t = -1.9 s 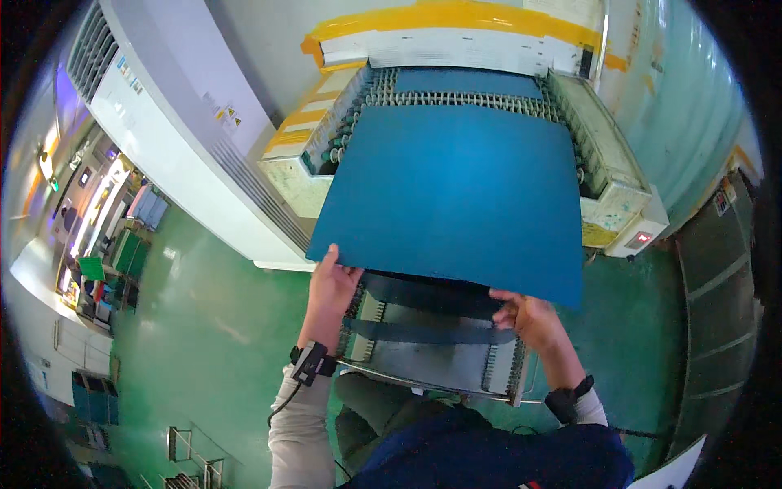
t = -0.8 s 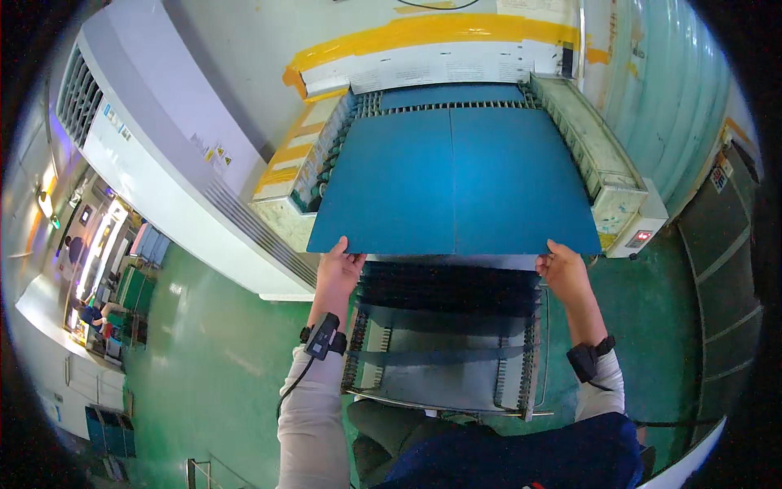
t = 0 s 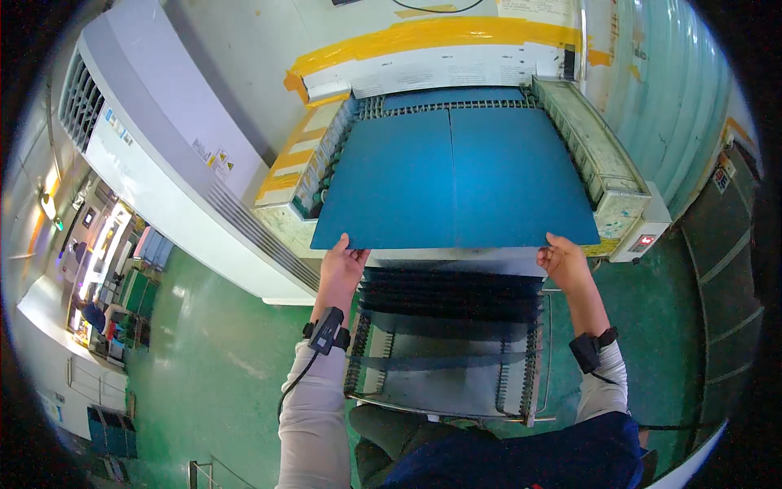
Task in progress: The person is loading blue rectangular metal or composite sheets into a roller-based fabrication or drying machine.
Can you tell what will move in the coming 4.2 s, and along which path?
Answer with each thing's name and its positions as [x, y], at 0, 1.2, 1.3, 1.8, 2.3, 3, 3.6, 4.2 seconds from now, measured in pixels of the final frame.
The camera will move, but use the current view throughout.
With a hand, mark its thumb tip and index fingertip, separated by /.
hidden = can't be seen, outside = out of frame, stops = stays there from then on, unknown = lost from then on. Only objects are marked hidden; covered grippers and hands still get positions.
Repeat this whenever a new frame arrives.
blue rectangular sheet: [391, 176] [398, 152] stops
blue rectangular sheet: [519, 175] [514, 166] [513, 165] [537, 146] stops
left hand: [345, 234]/[347, 231] [348, 247]/[357, 242] [349, 257]/[361, 247] [384, 356]/[396, 351] [350, 397]/[352, 398] [347, 417]/[351, 417] stops
right hand: [552, 232]/[548, 238] [545, 219]/[542, 224] [543, 218]/[540, 222] [561, 240]/[552, 246] [635, 270]/[631, 272] [634, 258]/[629, 260] stops

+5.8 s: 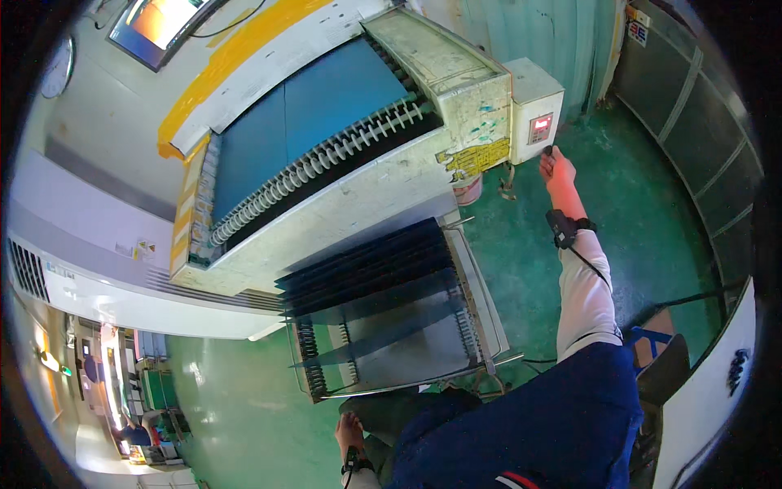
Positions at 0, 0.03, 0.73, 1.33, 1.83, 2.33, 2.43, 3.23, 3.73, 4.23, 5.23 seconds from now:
left hand: [342, 414]/[347, 413] [342, 414]/[347, 414] [343, 414]/[347, 415] [344, 417]/[346, 414] [340, 414]/[347, 414] [342, 415]/[347, 414] [342, 414]/[347, 414] [342, 414]/[346, 413] [343, 412]/[347, 413] [347, 408]/[351, 407] [353, 404]/[360, 401]
right hand: [553, 146]/[549, 152] [553, 146]/[549, 152] [553, 145]/[549, 152] [552, 145]/[551, 153] [554, 146]/[551, 153] [553, 145]/[551, 152] [553, 145]/[551, 152] [553, 145]/[552, 153] [554, 152]/[550, 161] [423, 259]/[424, 260] [380, 328]/[365, 308]

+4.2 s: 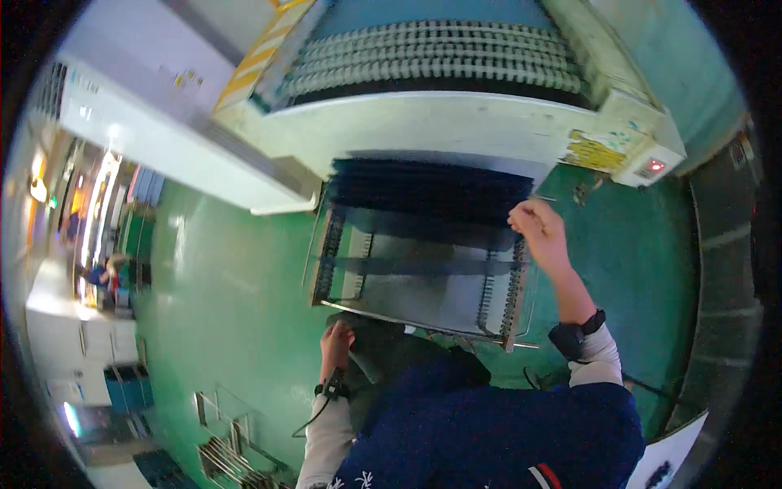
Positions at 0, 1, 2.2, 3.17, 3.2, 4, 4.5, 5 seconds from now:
blue rectangular sheet: hidden [408, 227] [408, 227] [408, 227] [408, 227] [408, 227] [404, 229] [391, 200]
blue rectangular sheet: [422, 267] [422, 267] [422, 267] [422, 267] [422, 267] [422, 267] [404, 252] [393, 209]
left hand: [341, 323]/[345, 323] [348, 321]/[355, 320] [353, 311]/[359, 310] [346, 320]/[353, 319] [346, 321]/[352, 319] [340, 324]/[345, 323] [343, 324]/[348, 322] [352, 318]/[363, 320]
right hand: [521, 212]/[518, 213] [431, 257]/[428, 230] [428, 243]/[430, 238] [428, 255]/[418, 243] [427, 257]/[416, 244] [417, 253]/[415, 246] [424, 254]/[433, 250] [451, 207]/[478, 201]

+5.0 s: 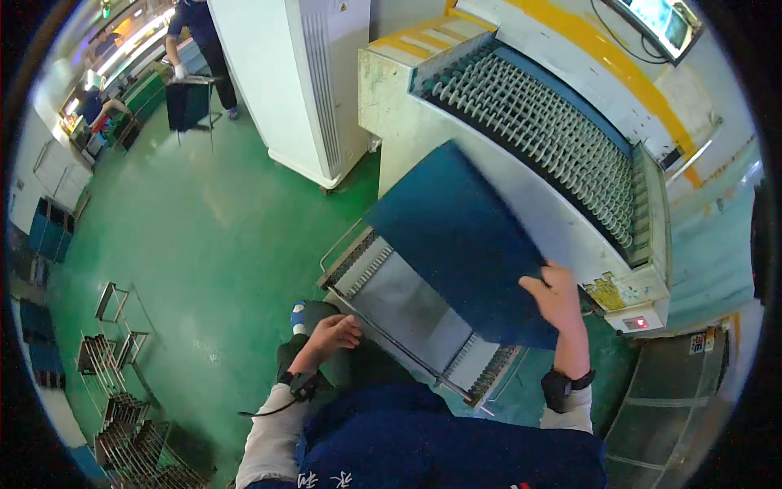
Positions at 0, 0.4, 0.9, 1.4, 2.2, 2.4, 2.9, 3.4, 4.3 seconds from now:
blue rectangular sheet: [474, 244] [485, 196] [481, 141] [504, 113] [518, 109] [520, 110] [522, 105] [522, 102] [521, 89]
blue rectangular sheet: [464, 251] [493, 199] [501, 151] [584, 175] [604, 179] [607, 179] [607, 175] [606, 171] hidden
left hand: [351, 318]/[356, 324] [391, 290]/[407, 295] [425, 188]/[430, 195] [463, 153]/[460, 146] [503, 171]/[500, 139] [503, 166]/[498, 136] [511, 161]/[502, 131] [512, 157]/[502, 128] [372, 296]/[362, 276]
right hand: [526, 282]/[544, 289] [563, 211]/[556, 209] [578, 157]/[570, 161] [621, 211]/[628, 205] [595, 215]/[610, 204] [598, 214]/[611, 203] unknown

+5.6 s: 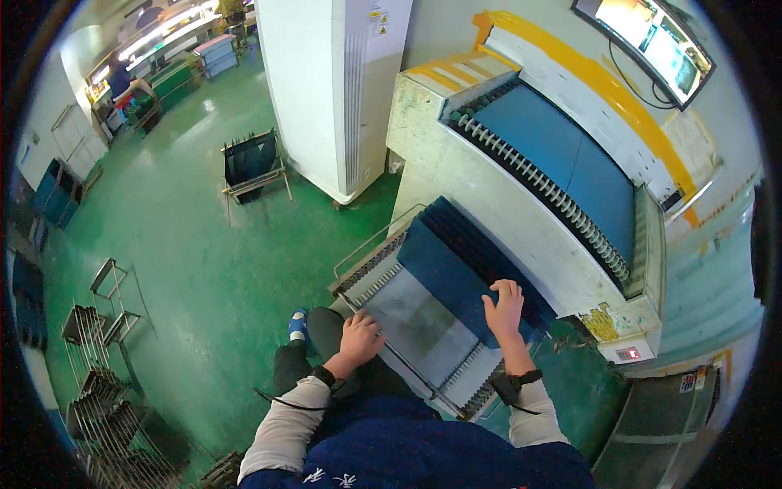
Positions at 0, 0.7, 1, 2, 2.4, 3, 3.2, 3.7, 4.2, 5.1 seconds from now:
blue rectangular sheet: hidden hidden hidden hidden [471, 264] [517, 217] [498, 233] [475, 242] [468, 223] [504, 202]
blue rectangular sheet: [450, 279] [450, 279] [450, 279] [454, 282] [460, 278] [522, 220] [505, 233] [489, 237] [514, 237] [577, 249]
left hand: [383, 337]/[378, 330] [385, 337]/[380, 329] [385, 337]/[379, 330] [386, 338]/[379, 331] [386, 335]/[379, 331] [396, 335]/[387, 324] [404, 316]/[408, 305] [413, 291]/[425, 287] [415, 268]/[414, 264] [426, 243]/[428, 229]
right hand: [487, 298]/[495, 288] [480, 297]/[490, 294] [479, 294]/[488, 293] [486, 288]/[496, 288] [501, 288]/[510, 285] [577, 263]/[574, 258] [560, 262]/[548, 259] [553, 253]/[538, 250] [592, 271]/[577, 263] [546, 316]/[535, 315]

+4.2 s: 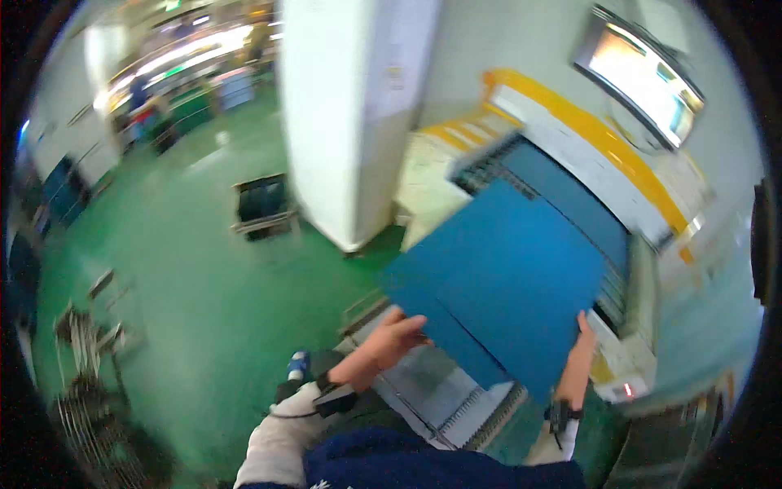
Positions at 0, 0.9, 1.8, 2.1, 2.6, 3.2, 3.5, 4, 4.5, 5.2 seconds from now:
blue rectangular sheet: [470, 275] [507, 256] [515, 233] [514, 228] [514, 225] [515, 222] [517, 220] [517, 218] [521, 213] [521, 213]
blue rectangular sheet: [513, 287] [571, 295] [594, 309] [595, 306] [595, 301] [596, 298] [597, 297] [597, 293] [597, 288] [595, 281]
left hand: [422, 315]/[421, 312] [432, 293]/[435, 280] [448, 266]/[446, 256] [449, 259]/[449, 249] [452, 254]/[452, 244] [457, 250]/[456, 239] [458, 247]/[458, 237] [458, 244]/[458, 238] [452, 253]/[452, 244] [371, 329]/[373, 323]
right hand: [586, 315]/[572, 309] [542, 359]/[532, 358] [573, 375]/[572, 371] [574, 369]/[569, 366] [575, 362]/[571, 357] [578, 357]/[572, 351] [578, 354]/[573, 348] [580, 349]/[576, 344] [582, 343]/[579, 337] [584, 335]/[580, 333]

